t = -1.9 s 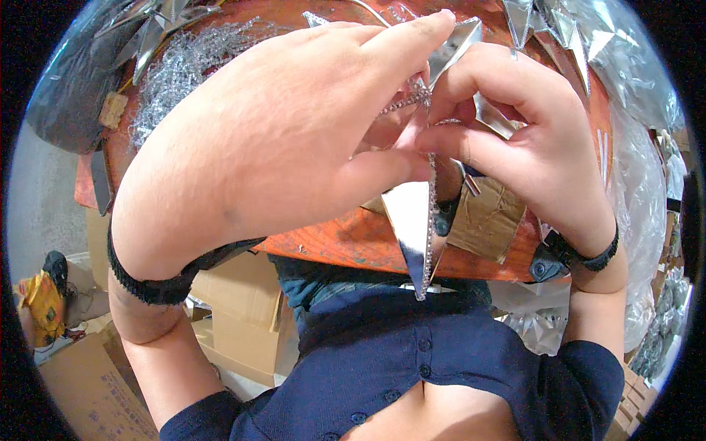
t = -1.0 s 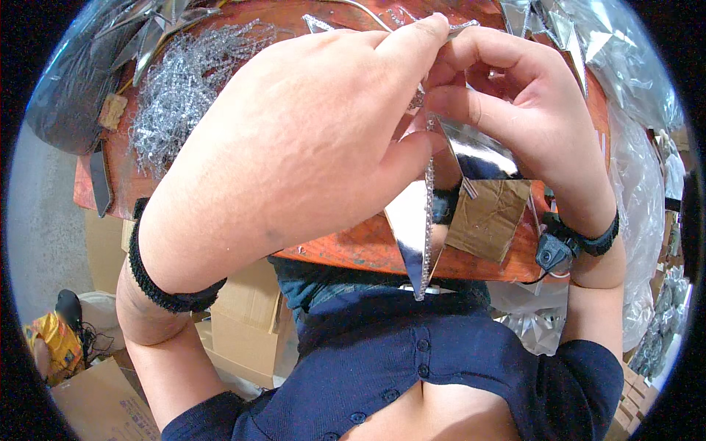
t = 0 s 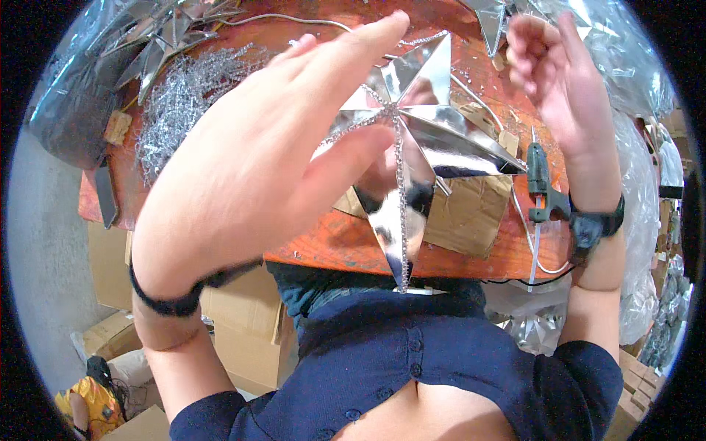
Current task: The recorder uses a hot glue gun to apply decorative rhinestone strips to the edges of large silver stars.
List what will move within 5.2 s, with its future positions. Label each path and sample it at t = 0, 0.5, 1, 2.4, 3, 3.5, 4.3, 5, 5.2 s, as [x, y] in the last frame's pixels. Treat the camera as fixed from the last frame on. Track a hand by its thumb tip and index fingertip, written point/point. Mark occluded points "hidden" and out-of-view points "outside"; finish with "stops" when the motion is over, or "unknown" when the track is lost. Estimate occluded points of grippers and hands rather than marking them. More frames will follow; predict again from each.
large silver star: [397, 121] [360, 87] [340, 100] [380, 110] [379, 112] [382, 111] [380, 115] [379, 119] [374, 122]
dark green hot glue gun: [541, 182] [541, 182] [541, 182] [488, 141] [483, 157] [481, 206] [472, 236] [465, 276] [454, 272]
silver rhinestone strip: [402, 198] [295, 84] hidden [306, 100] [304, 102] [302, 102] [296, 110] [292, 117] [289, 124]
silver rhinestone strip: hidden hidden [384, 235] [350, 275] [355, 275] [357, 276] [364, 283] stops
left hand: [376, 147]/[395, 40] [207, 92]/[207, 71] [260, 158]/[242, 127] [343, 285]/[343, 273] [346, 293]/[357, 272] [347, 296]/[358, 274] [349, 310]/[359, 302] [353, 319]/[356, 309] [352, 326]/[358, 316]
right hand: [558, 16]/[519, 27] [511, 291]/[484, 193] [554, 235]/[560, 178] [504, 239]/[513, 147] [494, 254]/[514, 164] [481, 255]/[515, 193] [481, 242]/[504, 219] [477, 350]/[486, 250] [477, 269]/[483, 252]

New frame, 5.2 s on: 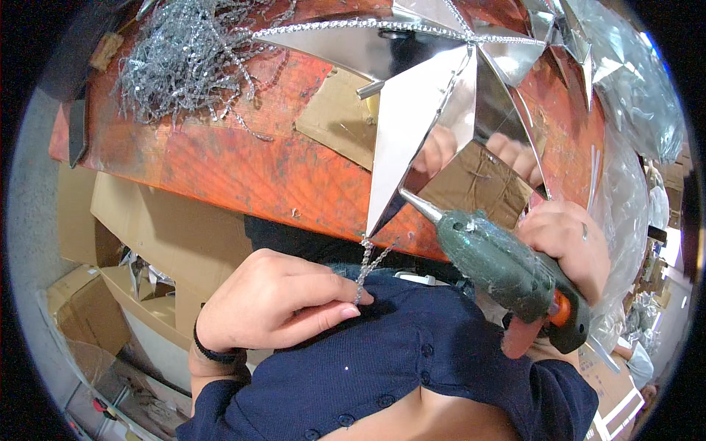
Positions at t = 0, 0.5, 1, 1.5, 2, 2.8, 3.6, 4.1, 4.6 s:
large silver star: [455, 68] [455, 74] [449, 76] [453, 70] [451, 71] [452, 78] [452, 78] [452, 78] [471, 81]
dark green hot glue gun: [502, 267] [477, 293] [475, 302] [599, 164] [567, 190] stops
silver rhinestone strip: [362, 24] [355, 33] [348, 39] hidden hidden [360, 43] [360, 43] [360, 43] hidden
silver rhinestone strip: [364, 268] [363, 271] [361, 265] [360, 216] [376, 228] [368, 302] [408, 291] [462, 299] [473, 321]
left hand: [352, 316]/[359, 304] [350, 320]/[361, 310] [345, 310]/[347, 299] [369, 259]/[349, 220] [349, 236]/[347, 236] [368, 341]/[369, 344] [245, 230]/[276, 141] [352, 99]/outside [381, 122]/outside
right hand: [509, 265]/[520, 247] [497, 281]/[505, 272] [491, 289]/[498, 274] [591, 188]/[608, 167] [577, 196]/[592, 170] [408, 270]/[385, 264] [432, 334]/[428, 331] [485, 354]/[478, 351] [495, 388]/[477, 390]

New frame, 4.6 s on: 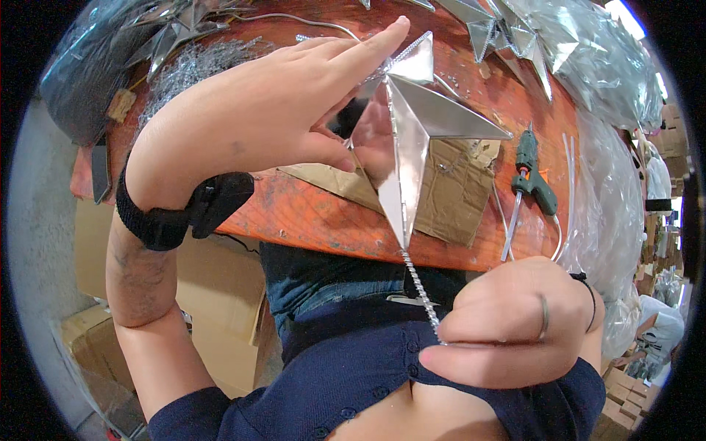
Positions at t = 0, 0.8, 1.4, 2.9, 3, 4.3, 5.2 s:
large silver star: [397, 105] [392, 120] [389, 123] [404, 117] [406, 117] [361, 106] [357, 108]
dark green hot glue gun: [528, 169] [528, 169] [528, 169] [528, 169] [528, 169] [528, 169] [473, 134]
silver rhinestone strip: hidden hidden hidden hidden hidden [316, 62] [335, 48]
silver rhinestone strip: [422, 295] [397, 174] [395, 174] [400, 174] [399, 175] [299, 131] [288, 98]
left hand: [332, 152]/[403, 27] [327, 151]/[410, 41] [386, 125]/[411, 29] [384, 124]/[402, 30] [386, 124]/[403, 28] [390, 206]/[411, 192] [320, 271]/[325, 257]
right hand: [462, 362]/[437, 361] [406, 130]/[413, 116] [412, 131]/[412, 113] [415, 61]/[400, 51] [428, 46]/[408, 49] [531, 208]/[543, 164] [461, 186]/[476, 130]

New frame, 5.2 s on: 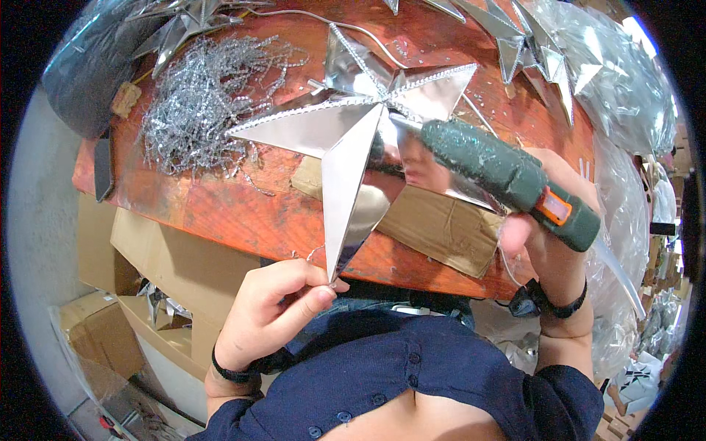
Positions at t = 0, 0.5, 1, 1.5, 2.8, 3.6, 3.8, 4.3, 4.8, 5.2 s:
large silver star: [377, 123] [378, 124] [378, 123] [379, 122] [385, 122] [385, 125] [389, 135] [383, 150] [385, 171] [394, 159]
dark green hot glue gun: [502, 171] [497, 154] [491, 170] [482, 223] [461, 295] [564, 285] [573, 199] [532, 243] stops
silver rhinestone strip: [303, 110] [304, 109] [304, 109] [306, 106] [302, 107] [304, 103] [303, 113] [296, 127] [329, 160] [336, 147]
silver rhinestone strip: [316, 254] [314, 244] [310, 232] [310, 244] [346, 298] [346, 306] [367, 311] [387, 335] [447, 348] [425, 350]
left hand: [332, 298]/[336, 282] [329, 290]/[315, 279] [329, 297]/[305, 264] [334, 302]/[318, 290] [340, 320]/[339, 308] [334, 342]/[338, 325] [359, 349]/[362, 330] [361, 405]/[379, 389] [349, 199]/[391, 64] [457, 206]/[412, 38]
right hand: [490, 242]/[504, 165] [476, 224]/[499, 149] [467, 231]/[496, 174] [464, 310]/[500, 217] [466, 298]/[481, 269] [536, 303]/[559, 254] [566, 225]/[577, 202] [425, 347]/[400, 344] [461, 362]/[451, 357] [419, 334]/[402, 326]

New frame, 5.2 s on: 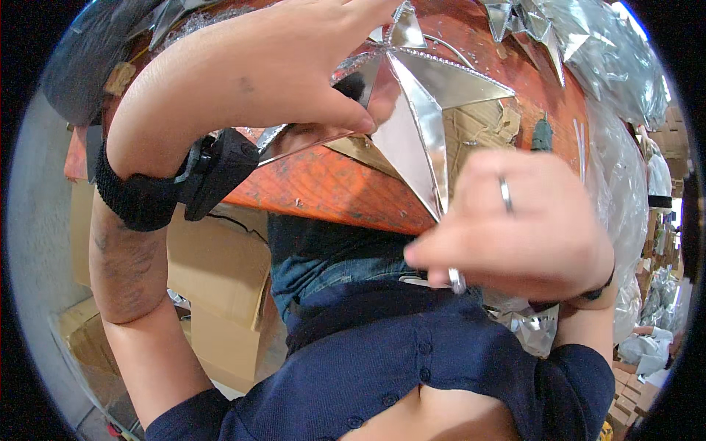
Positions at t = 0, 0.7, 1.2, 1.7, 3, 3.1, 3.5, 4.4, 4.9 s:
large silver star: [399, 83] [387, 87] [388, 91] [388, 90] [391, 95] [390, 95] [390, 93] [396, 92] [396, 83]
silver rhinestone strip: [455, 278] [421, 175] [427, 169] [432, 151] [420, 151] [420, 151] [419, 150] [417, 143] [416, 142]
left hand: [468, 110]/outside [385, 117]/outside [381, 117]/outside [384, 118]/outside [403, 111]/[388, 10] [406, 112]/[391, 10] [409, 118]/[389, 14] [348, 95]/[361, 16] [360, 109]/[391, 14]
right hand: [444, 263]/[428, 249] [411, 140]/[398, 131] [413, 134]/[415, 120] [419, 105]/[425, 92] [408, 90]/[406, 74] [408, 88]/[407, 75] [406, 87]/[409, 73] [443, 64]/[418, 75] [569, 23]/[517, 0]

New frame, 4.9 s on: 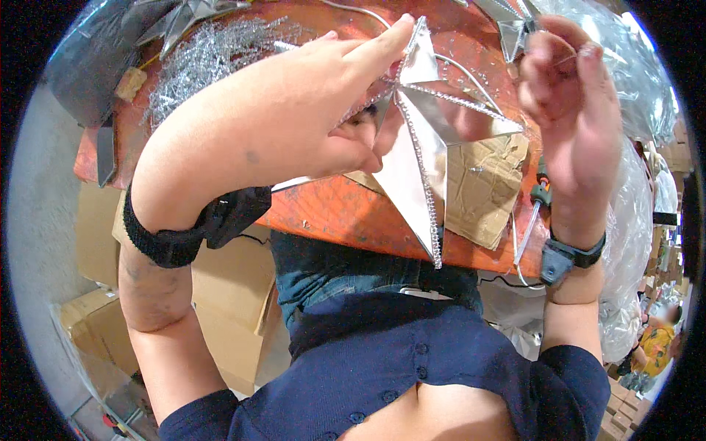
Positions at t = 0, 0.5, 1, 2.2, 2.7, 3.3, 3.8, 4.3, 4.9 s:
large silver star: [408, 110] [380, 107] [380, 107] [380, 107] [380, 107] [391, 118] [402, 110] [395, 124] [395, 124]
silver rhinestone strip: hidden [315, 140] [315, 140] [315, 140] [315, 140] [323, 161] [335, 96] [331, 145] [331, 145]
silver rhinestone strip: [424, 176] [423, 179] [423, 179] [423, 179] [423, 179] [420, 174] [383, 187] [387, 207] [387, 207]
left hand: [371, 136]/[406, 39] [222, 235]/[228, 156] [177, 147]/[174, 127] [182, 151]/[168, 133] [185, 150]/[166, 134] [234, 197]/[272, 164] [277, 285]/[335, 200] [251, 53]/[256, 52] [324, 42]/[335, 34]
right hand: [587, 56]/[535, 29] [633, 182]/[629, 150] [625, 167]/[610, 173] [545, 152]/[531, 156] [557, 154]/[549, 165] [562, 159]/[560, 150] [596, 156]/[583, 166] [591, 175]/[585, 180] [592, 188]/[589, 176]

